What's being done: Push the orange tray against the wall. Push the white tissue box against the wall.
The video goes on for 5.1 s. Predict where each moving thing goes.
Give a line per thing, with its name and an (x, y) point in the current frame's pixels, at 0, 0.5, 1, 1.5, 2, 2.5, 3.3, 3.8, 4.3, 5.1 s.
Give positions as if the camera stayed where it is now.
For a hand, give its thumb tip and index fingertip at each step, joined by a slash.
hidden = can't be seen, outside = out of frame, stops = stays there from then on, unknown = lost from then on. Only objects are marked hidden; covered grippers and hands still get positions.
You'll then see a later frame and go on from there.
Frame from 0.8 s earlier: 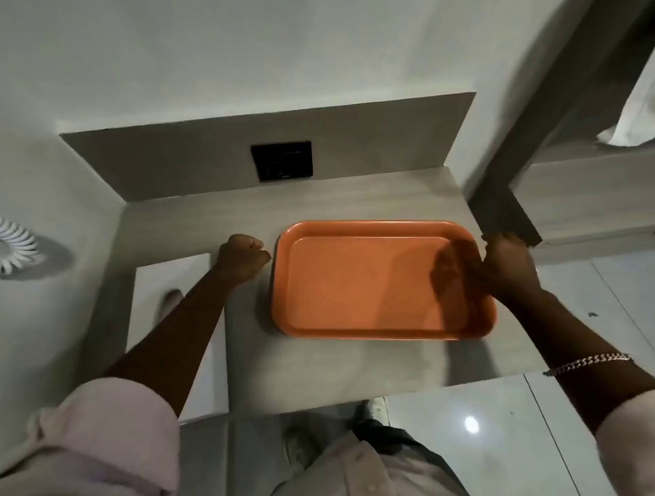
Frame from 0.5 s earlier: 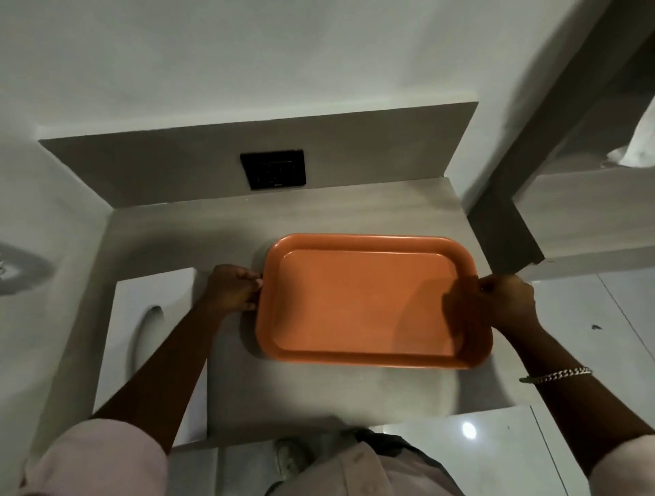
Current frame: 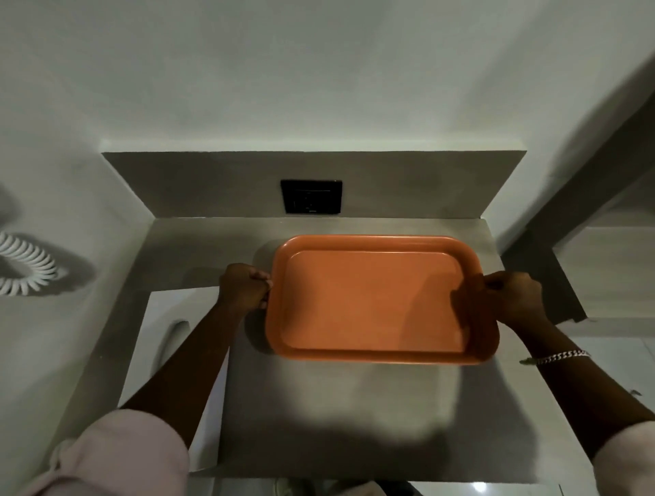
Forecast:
orange plastic tray: (379, 299) (371, 288) (369, 286) (368, 274) (366, 263) (378, 258) stops
white tissue box: (174, 370) (174, 370) (174, 370) (174, 370) (174, 370) (174, 370) (170, 372) (138, 334) (131, 340) (122, 318)
left hand: (268, 284)/(270, 285) (264, 273)/(264, 277) (343, 347)/(330, 298) (355, 362)/(341, 315) (351, 344)/(338, 299) (263, 344)/(220, 301) (219, 367)/(139, 342) (184, 332)/(107, 305) (168, 350)/(101, 318) (162, 396)/(140, 342)
right hand: (476, 286)/(476, 297) (464, 275)/(464, 288) (382, 345)/(397, 310) (365, 363)/(386, 317) (363, 347)/(381, 304) (293, 364)/(299, 309) (235, 401)/(234, 346) (238, 401)/(236, 347) (221, 396)/(210, 339) (168, 359)/(148, 311)

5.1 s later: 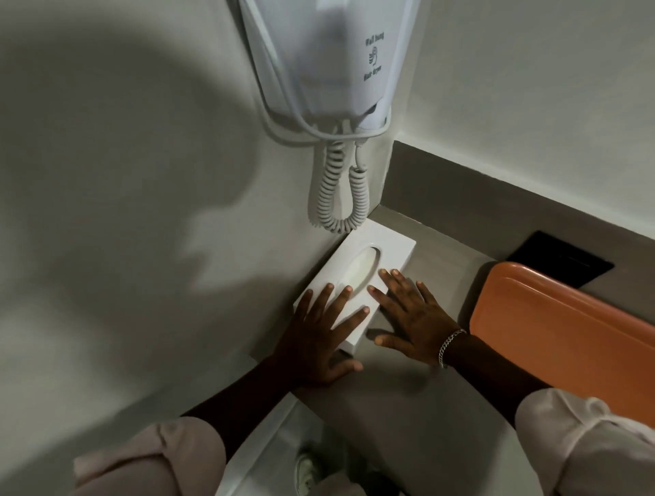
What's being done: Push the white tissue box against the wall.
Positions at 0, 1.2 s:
white tissue box: (354, 279) (380, 234)
left hand: (362, 363)/(361, 307) (382, 303)/(379, 258)
right hand: (374, 335)/(372, 284) (398, 279)/(398, 233)

